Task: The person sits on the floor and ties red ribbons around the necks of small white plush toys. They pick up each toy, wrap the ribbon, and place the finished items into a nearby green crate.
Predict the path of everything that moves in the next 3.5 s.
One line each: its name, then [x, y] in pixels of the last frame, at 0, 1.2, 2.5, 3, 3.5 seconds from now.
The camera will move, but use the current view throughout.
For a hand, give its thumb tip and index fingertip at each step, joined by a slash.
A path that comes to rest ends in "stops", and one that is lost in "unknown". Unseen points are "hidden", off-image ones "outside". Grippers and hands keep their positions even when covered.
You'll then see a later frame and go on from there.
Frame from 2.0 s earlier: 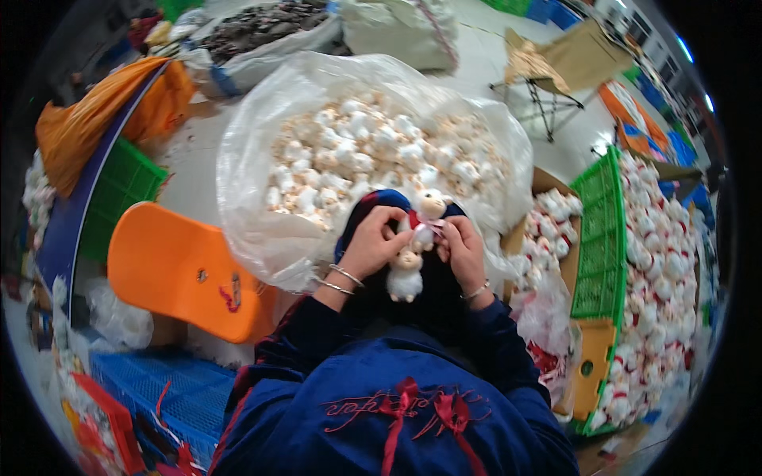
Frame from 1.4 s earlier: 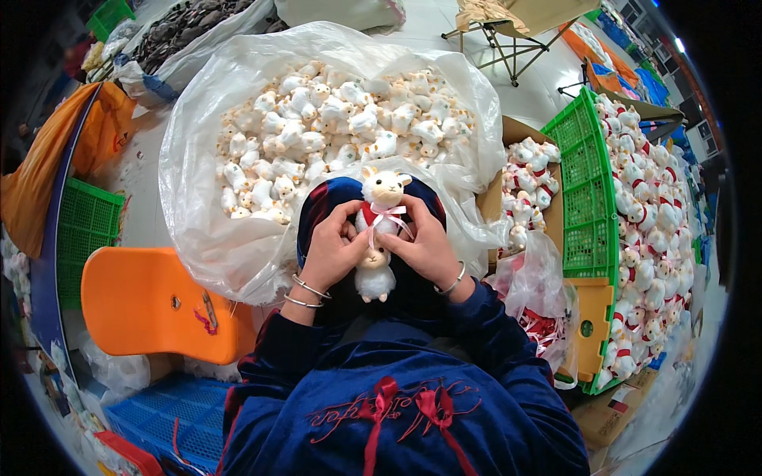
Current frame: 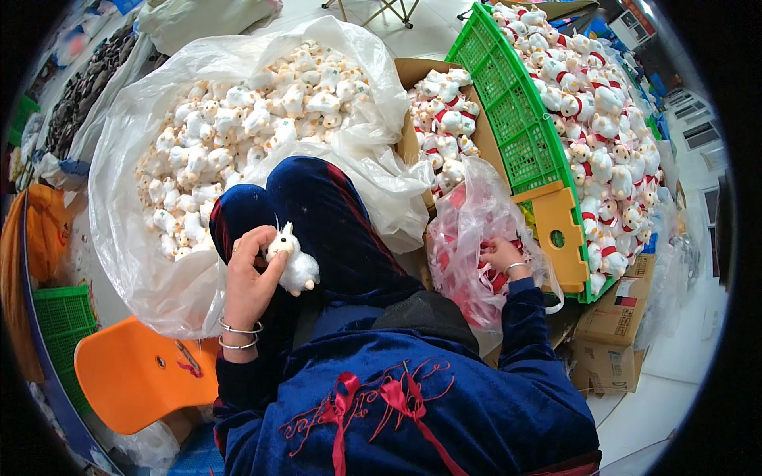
small white plush alpaca: [293, 262] [273, 276] [279, 272] [278, 264] [295, 251]
red cape with pale pink ribbon ties: hidden hidden [313, 198] [297, 285] [210, 260]
left hand: [283, 255]/[275, 237] [249, 250]/[275, 222] [242, 243]/[238, 233] [295, 281]/[300, 274] [197, 263]/[204, 264]
right hand: [483, 251]/[487, 252] [499, 196]/[476, 226] [324, 197]/[320, 196] [304, 275]/[308, 266] [285, 262]/[290, 230]

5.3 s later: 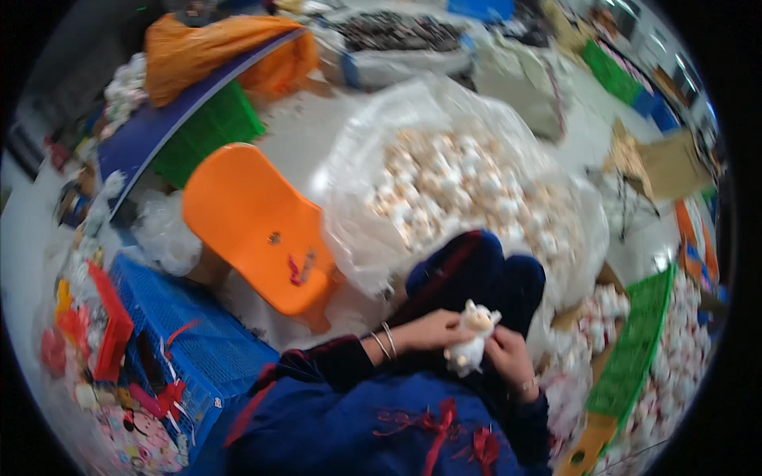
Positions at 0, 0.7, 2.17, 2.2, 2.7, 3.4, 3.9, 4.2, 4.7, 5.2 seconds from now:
small white plush alpaca: [470, 338] [456, 344] [482, 327] [483, 327] [474, 322] stops
red cape with pale pink ribbon ties: hidden [485, 350] [465, 325] [465, 325] [459, 318] [472, 314] [475, 311] [478, 307] stops
left hand: [470, 342]/[475, 335] [453, 349]/[459, 341] [476, 338]/[464, 324] [476, 338]/[464, 324] [461, 328]/[452, 320] [474, 317]/[470, 314] [479, 313]/[478, 312] stops
right hand: [485, 341]/[480, 335] [469, 349]/[473, 352] [493, 336]/[496, 336] [493, 337]/[496, 337] [485, 331]/[489, 326] [482, 325]/[484, 321] [482, 321]/[483, 315] [484, 309]/[484, 302] [497, 283]/[495, 272] [486, 305]/[487, 305]

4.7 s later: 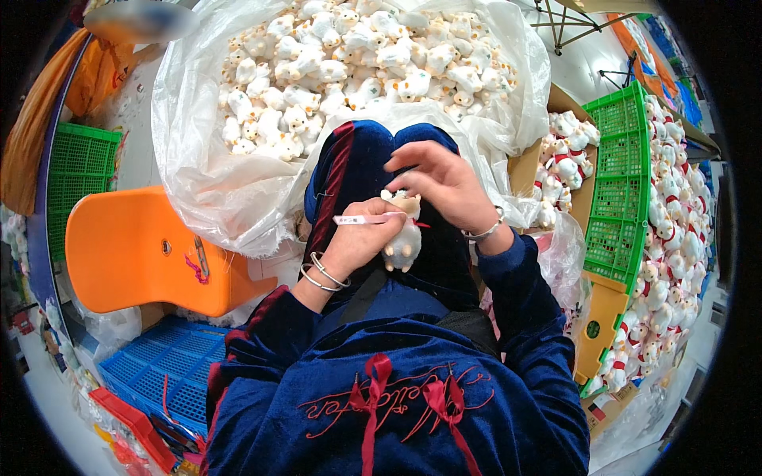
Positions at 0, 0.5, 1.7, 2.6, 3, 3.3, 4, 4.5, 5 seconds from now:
red cape with pale pink ribbon ties: [389, 218] [389, 212] [400, 221] [399, 218] [402, 221] [403, 224] [402, 222] [392, 225] [384, 229]
left hand: [402, 218]/[403, 217] [398, 221]/[400, 220] [387, 232]/[391, 223] [398, 223]/[395, 220] [396, 229]/[392, 225] [394, 232]/[389, 227] [387, 234]/[382, 230] [381, 237]/[374, 234] [366, 234]/[357, 235]
right hand: [404, 180]/[396, 163] [405, 209]/[408, 207] [413, 209]/[409, 227] [405, 224]/[412, 220] [404, 220]/[408, 218] [414, 230]/[415, 222] [431, 215]/[430, 211] [413, 213]/[422, 212] [394, 238]/[395, 230]

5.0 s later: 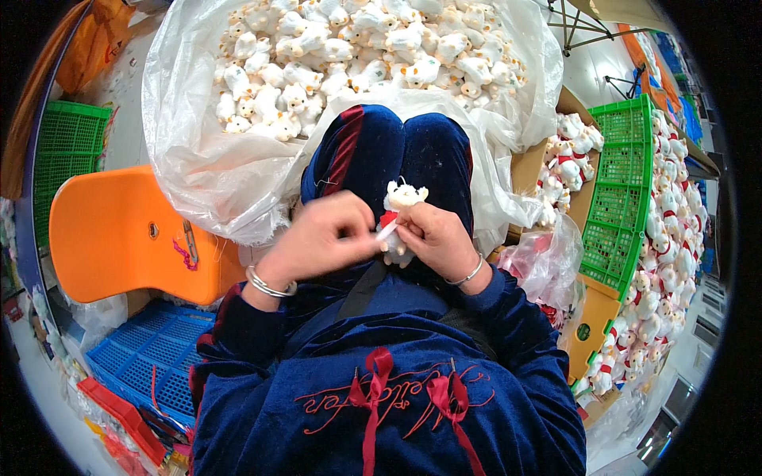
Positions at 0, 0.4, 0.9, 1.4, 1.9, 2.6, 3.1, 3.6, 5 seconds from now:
small white plush alpaca: [399, 223] [395, 225] [400, 222] [401, 221] [403, 224] [408, 224] [411, 227] [412, 228] [418, 226]
red cape with pale pink ribbon ties: [389, 221] [388, 222] [393, 228] [393, 226] [407, 219] [411, 214] hidden hidden [433, 224]
left hand: [372, 228]/[361, 228] [382, 203]/[395, 197] [392, 238]/[392, 243] [398, 241]/[394, 244] [401, 226]/[404, 226] [404, 224]/[405, 218] [417, 220]/[420, 212] [422, 220]/[425, 212] [416, 220]/[419, 218]
right hand: [397, 231]/[399, 223] [397, 240]/[395, 231] [399, 246]/[397, 237] [400, 242]/[403, 235] [411, 226]/[413, 215] [416, 218]/[418, 219] [425, 209]/[422, 214] [429, 210]/[424, 213] [444, 229]/[441, 244]

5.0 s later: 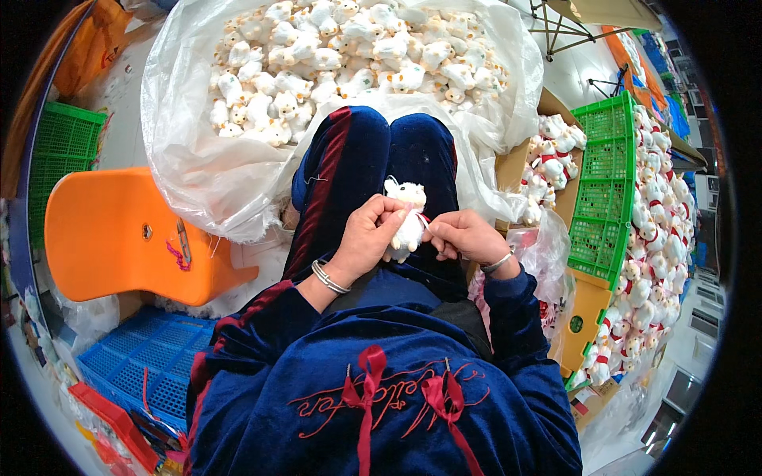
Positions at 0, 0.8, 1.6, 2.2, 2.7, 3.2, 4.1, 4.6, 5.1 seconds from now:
red cape with pale pink ribbon ties: [420, 219] [420, 215] [412, 215] [415, 223] [415, 223] [411, 213] [410, 219] stops
left hand: [404, 215]/[407, 214] [411, 219]/[413, 218] [415, 224]/[410, 220] [410, 214]/[406, 216] [410, 214]/[404, 218] [409, 217]/[405, 219] [401, 221]/[400, 216] [401, 221]/[400, 217] [389, 225]/[384, 220]
right hand: [432, 224]/[429, 239] [422, 213]/[421, 205] [422, 211]/[425, 209] [417, 221]/[416, 214] [412, 220]/[415, 214] [416, 220]/[419, 214] [416, 220]/[418, 212] [416, 222]/[419, 219] [432, 220]/[434, 214]

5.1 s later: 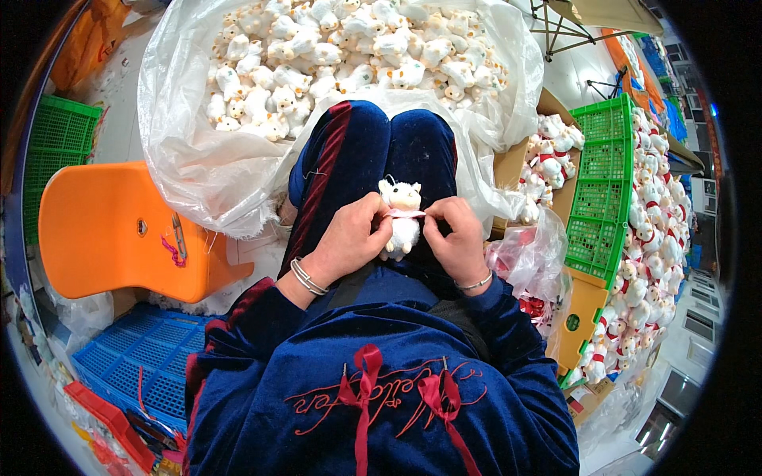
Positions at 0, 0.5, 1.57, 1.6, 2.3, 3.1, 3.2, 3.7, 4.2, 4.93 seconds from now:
red cape with pale pink ribbon ties: [405, 214] [407, 213] [417, 215] [416, 215] [411, 220] [407, 223] [406, 224] [392, 228] [390, 220] [396, 220]
left hand: [389, 222]/[384, 216] [396, 223]/[393, 216] [400, 209]/[396, 210] [401, 209]/[396, 210] [399, 225]/[397, 226] [396, 230]/[394, 226] [395, 236]/[395, 232] [392, 255]/[390, 252] [385, 226]/[375, 226] [387, 232]/[378, 235]
right hand: [432, 217]/[434, 210] [428, 217]/[426, 214] [422, 220]/[424, 212] [422, 220]/[424, 212] [432, 220]/[433, 219] [428, 221]/[428, 224] [427, 224]/[427, 227] [415, 230]/[416, 235] [403, 225]/[405, 227] [402, 242]/[409, 240]

